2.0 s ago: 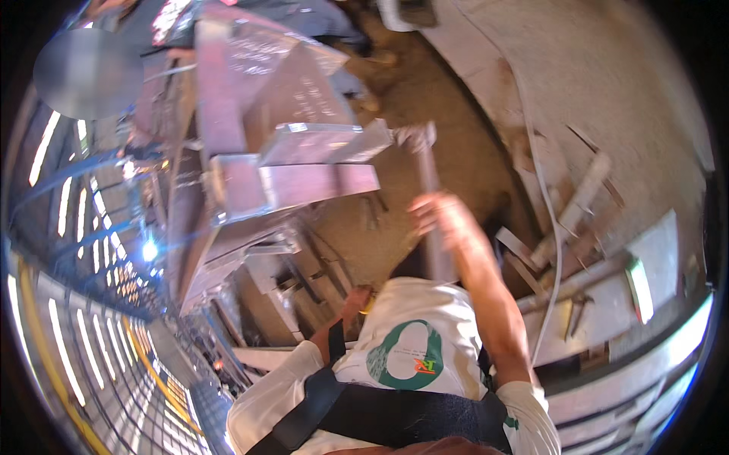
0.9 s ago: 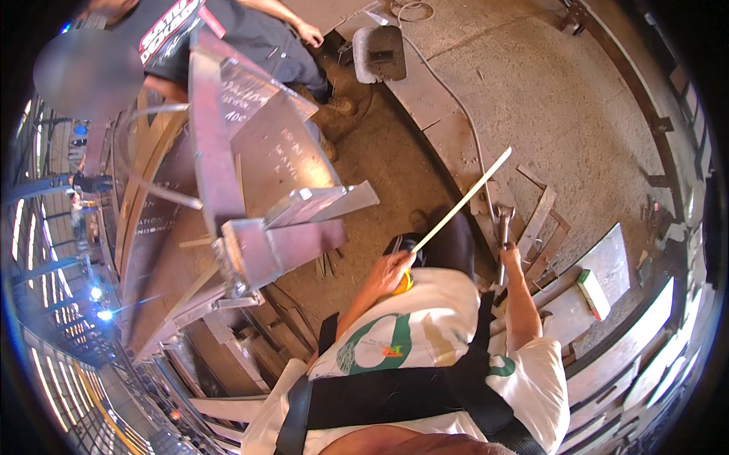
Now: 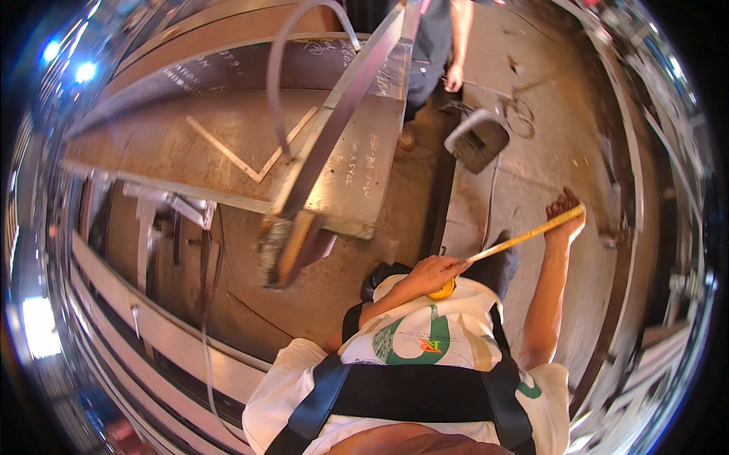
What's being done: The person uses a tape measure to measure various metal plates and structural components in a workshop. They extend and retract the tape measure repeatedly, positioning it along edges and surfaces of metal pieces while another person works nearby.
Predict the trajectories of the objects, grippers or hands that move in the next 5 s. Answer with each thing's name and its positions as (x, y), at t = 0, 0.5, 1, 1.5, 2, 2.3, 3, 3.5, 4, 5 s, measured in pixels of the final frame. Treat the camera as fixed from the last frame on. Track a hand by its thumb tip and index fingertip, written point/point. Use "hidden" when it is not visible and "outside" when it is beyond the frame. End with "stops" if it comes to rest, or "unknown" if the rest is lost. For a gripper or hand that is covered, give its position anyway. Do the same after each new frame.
yellow tape measure: (441, 288) (505, 249) (481, 274) (392, 283) (391, 285) (364, 282) (350, 282) (347, 273) (348, 275) (351, 286)
left hand: (464, 267)/(453, 273) (513, 221)/(499, 226) (484, 237)/(474, 253) (379, 255)/(375, 273) (383, 256)/(378, 275) (359, 260)/(358, 277) (347, 264)/(339, 279) (347, 263)/(343, 279) (343, 266)/(339, 282) (340, 273)/(332, 277)
right hand: (577, 199)/(565, 186) (544, 145)/(537, 144) (493, 136)/(488, 136) (388, 110)/(387, 112) (380, 106)/(374, 108) (380, 96)/(379, 101) (378, 92)/(375, 96) (377, 88)/(373, 92) (382, 85)/(374, 91) (446, 147)/(445, 150)

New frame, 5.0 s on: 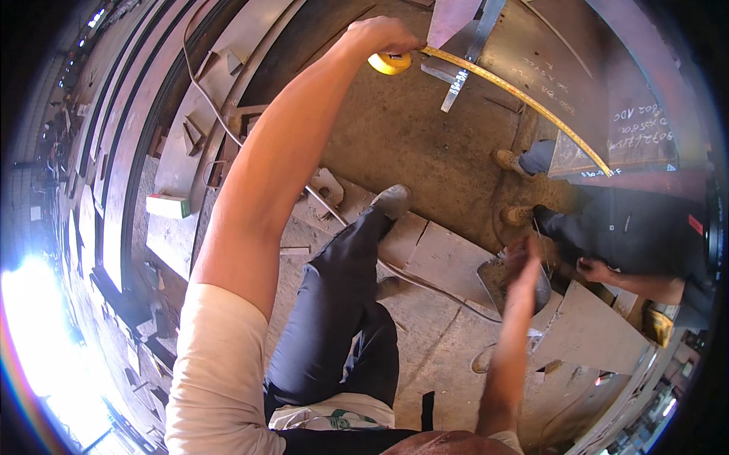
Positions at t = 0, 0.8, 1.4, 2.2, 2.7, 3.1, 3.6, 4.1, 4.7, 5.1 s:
yellow tape measure: (390, 61) (394, 48) (384, 46) (381, 49) (353, 273) (415, 381) (409, 406) (469, 390) (479, 349) (447, 374)
left hand: (413, 47)/(407, 44) (408, 43)/(412, 41) (405, 40)/(409, 34) (412, 34)/(386, 34) (427, 266)/(396, 243) (427, 358)/(433, 362) (426, 337)/(430, 341) (347, 227)/(325, 167) (463, 140)/(436, 107) (510, 154)/(494, 125)
right hand: (532, 238)/(528, 237) (440, 341)/(437, 342) (434, 339)/(430, 339) (433, 352)/(429, 351) (449, 348)/(445, 340) (417, 382)/(439, 350) (406, 403)/(413, 377) (460, 390)/(469, 375) (476, 344)/(475, 335) (452, 360)/(450, 357)

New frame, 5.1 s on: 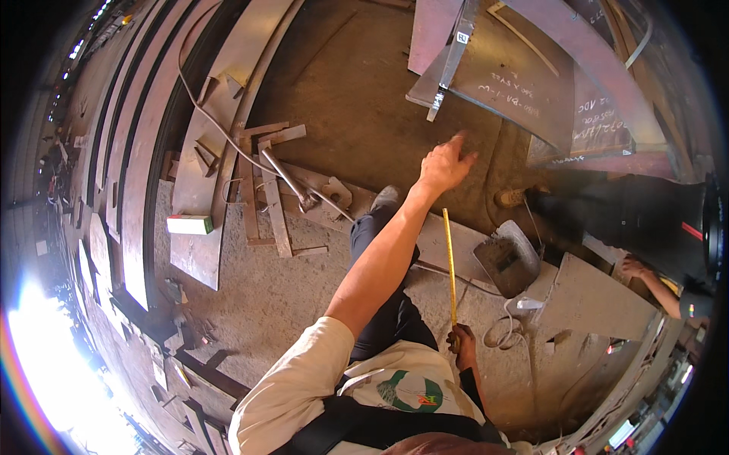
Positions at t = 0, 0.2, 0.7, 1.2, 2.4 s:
yellow tape measure: (454, 340) (450, 337) (445, 327) (453, 318) (489, 314)
left hand: (477, 156)/(463, 132) (475, 170)/(466, 151) (474, 164)/(464, 148) (465, 168)/(458, 151) (439, 193)/(450, 179)
right hand: (456, 327)/(455, 325) (453, 323)/(450, 322) (446, 316)/(443, 313) (457, 308)/(453, 304) (484, 313)/(487, 303)

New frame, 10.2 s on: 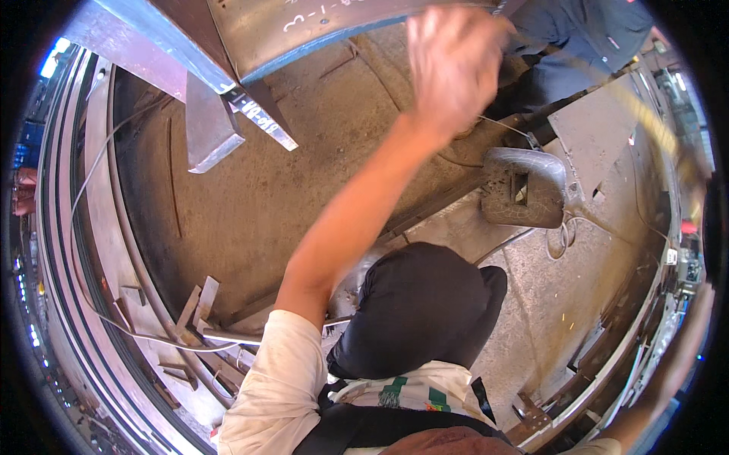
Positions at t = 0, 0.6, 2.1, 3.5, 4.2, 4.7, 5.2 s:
yellow tape measure: hidden (444, 188) (403, 111) (420, 108) (424, 109) (430, 107) (433, 109)
left hand: (497, 43)/(496, 22) (449, 171)/(442, 159) (421, 89)/(416, 93) (436, 85)/(425, 89) (439, 86)/(428, 90) (443, 84)/(433, 86) (450, 88)/(440, 87)

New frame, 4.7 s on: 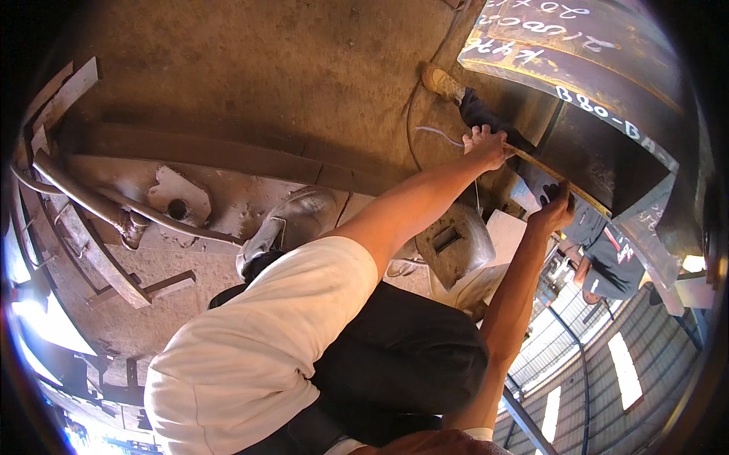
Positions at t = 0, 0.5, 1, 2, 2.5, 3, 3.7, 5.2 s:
yellow tape measure: (485, 148) (484, 151) (485, 151) (465, 149) (320, 225) (231, 380) (226, 390) (203, 387)
steel hammer with metal handle: (91, 201) (91, 201) (91, 201) (91, 201) (91, 201) (91, 201) (91, 201) (536, 277)
left hand: (514, 155)/(502, 140) (512, 161)/(503, 145) (513, 162)/(506, 148) (491, 158)/(486, 146) (360, 227)/(349, 198) (223, 378)/(221, 363) (211, 388)/(214, 379) (203, 377)/(202, 373)
right hand: (567, 180)/(561, 181) (569, 183)/(562, 184) (569, 185)/(563, 186) (560, 185)/(554, 184) (458, 251)/(453, 248) (430, 295)/(430, 280) (115, 205)/(107, 193) (518, 265)/(513, 264)

